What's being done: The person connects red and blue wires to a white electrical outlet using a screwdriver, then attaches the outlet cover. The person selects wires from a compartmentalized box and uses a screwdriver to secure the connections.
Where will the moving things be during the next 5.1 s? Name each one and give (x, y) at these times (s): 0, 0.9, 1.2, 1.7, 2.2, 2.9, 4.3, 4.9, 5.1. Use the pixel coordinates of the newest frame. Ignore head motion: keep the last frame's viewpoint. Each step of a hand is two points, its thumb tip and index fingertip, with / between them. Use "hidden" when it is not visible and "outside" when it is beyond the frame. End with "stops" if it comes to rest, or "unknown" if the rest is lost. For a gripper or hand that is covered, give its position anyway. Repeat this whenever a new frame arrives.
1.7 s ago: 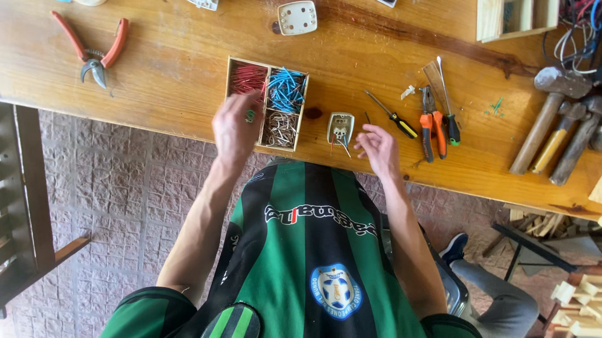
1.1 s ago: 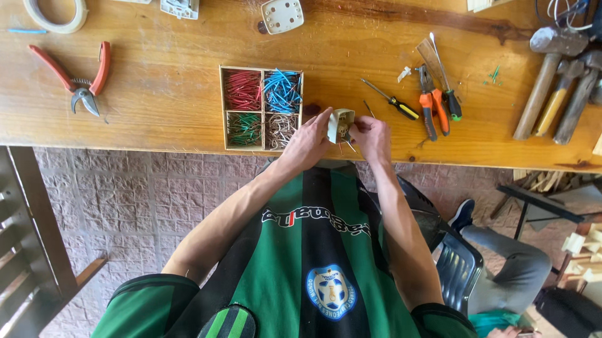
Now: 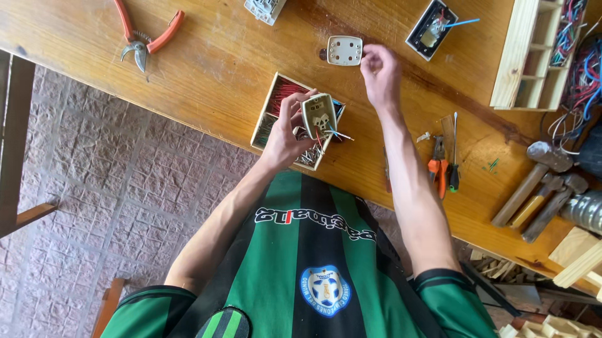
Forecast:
white outlet housing with wires: (319, 115) (336, 108) (337, 106) (341, 107) (344, 109) (329, 106) (365, 115) stops
white outlet cover plate with holes: (344, 51) (344, 51) (344, 51) (344, 51) (344, 51) (344, 51) (420, 142) (407, 156) (407, 159)
left hand: (323, 137)/(308, 102) (340, 130)/(323, 92) (345, 130)/(322, 92) (353, 133)/(327, 91) (354, 133)/(331, 93) (337, 131)/(313, 92) (371, 143)/(356, 97) stops
right hand: (364, 61)/(362, 52) (353, 135)/(355, 129) (351, 140)/(356, 128) (354, 141)/(358, 127) (362, 132)/(366, 127) (400, 101)/(388, 101) (440, 149)/(416, 126) (421, 169)/(413, 135) (417, 177)/(413, 133)

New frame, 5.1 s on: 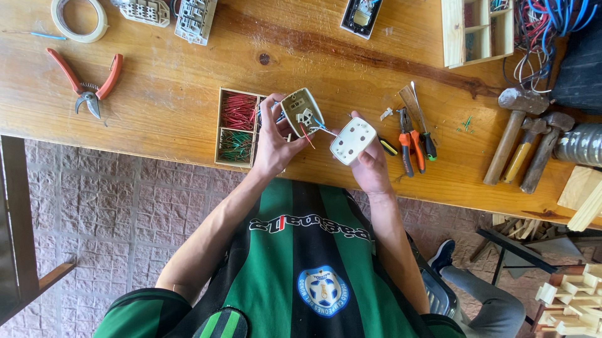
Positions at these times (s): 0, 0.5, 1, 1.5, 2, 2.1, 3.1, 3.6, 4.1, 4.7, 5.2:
white outlet housing with wires: (302, 113) (308, 117) (312, 119) (316, 120) (315, 123) (315, 124) (322, 128) (317, 125) (312, 122) (314, 122) (309, 118)
white outlet cover plate with holes: (354, 141) (363, 144) (369, 148) (376, 149) (378, 151) (378, 150) (366, 153) (359, 153) (358, 154) (374, 150) (363, 140)
left hand: (316, 138)/(285, 98) (321, 140)/(291, 100) (327, 146)/(296, 103) (329, 145)/(300, 106) (327, 147)/(300, 111) (327, 147)/(301, 111) (324, 147)/(307, 121) (320, 145)/(305, 114) (322, 141)/(298, 106) (329, 144)/(297, 108) (325, 142)/(295, 103)
right hand: (363, 156)/(355, 114) (369, 162)/(366, 114) (377, 170)/(368, 118) (384, 169)/(374, 119) (383, 176)/(376, 125) (383, 176)/(376, 125) (359, 174)/(368, 127) (352, 173)/(366, 127) (352, 175)/(366, 130) (383, 164)/(369, 125) (374, 137)/(367, 133)

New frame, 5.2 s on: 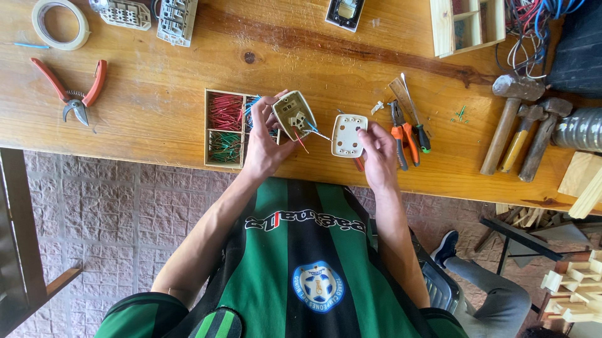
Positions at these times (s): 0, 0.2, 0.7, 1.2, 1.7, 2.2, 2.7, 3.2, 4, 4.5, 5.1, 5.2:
white outlet housing with wires: (293, 115) (296, 115) (313, 118) (329, 123) (319, 121) (318, 122) (317, 121) (316, 122) (318, 128) (322, 131) (324, 127) (324, 126)
white outlet cover plate with holes: (349, 135) (348, 134) (356, 135) (367, 168) (359, 164) (359, 162) (356, 160) (353, 163) (348, 159) (345, 158) (339, 144) (339, 142)
left hand: (311, 138)/(278, 100) (313, 140)/(281, 98) (322, 145)/(301, 99) (332, 151)/(318, 98) (326, 143)/(306, 102) (323, 142)/(306, 103) (324, 140)/(305, 104) (318, 141)/(302, 108) (317, 143)/(308, 117) (317, 144)/(314, 121) (318, 146)/(318, 107) (318, 148)/(318, 104)
right hand: (361, 131)/(355, 127) (362, 131)/(354, 122) (368, 140)/(367, 131) (372, 153)/(374, 148) (363, 152)/(366, 143) (363, 151)/(365, 141) (362, 150)/(363, 140) (360, 151)/(359, 141) (356, 150)/(356, 140) (354, 149)/(355, 138) (353, 143)/(352, 137) (351, 140)/(350, 134)

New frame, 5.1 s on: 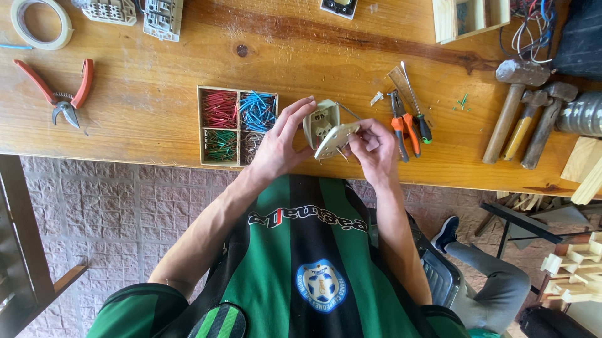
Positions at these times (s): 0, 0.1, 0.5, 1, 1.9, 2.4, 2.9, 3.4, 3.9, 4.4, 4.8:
left hand: (315, 142)/(313, 103) (316, 145)/(314, 100) (317, 153)/(316, 99) (324, 160)/(317, 101) (316, 148)/(311, 97) (316, 145)/(308, 98) (316, 145)/(313, 101) (316, 143)/(317, 108) (319, 142)/(319, 111) (317, 140)/(327, 108) (314, 142)/(327, 112)
right hand: (351, 139)/(351, 132) (349, 136)/(348, 130) (346, 128)/(343, 123) (349, 129)/(345, 127) (342, 133)/(339, 132) (342, 133)/(339, 131) (341, 133)/(340, 129) (346, 134)/(345, 127) (346, 131)/(342, 128) (349, 129)/(343, 125) (349, 127)/(342, 122)

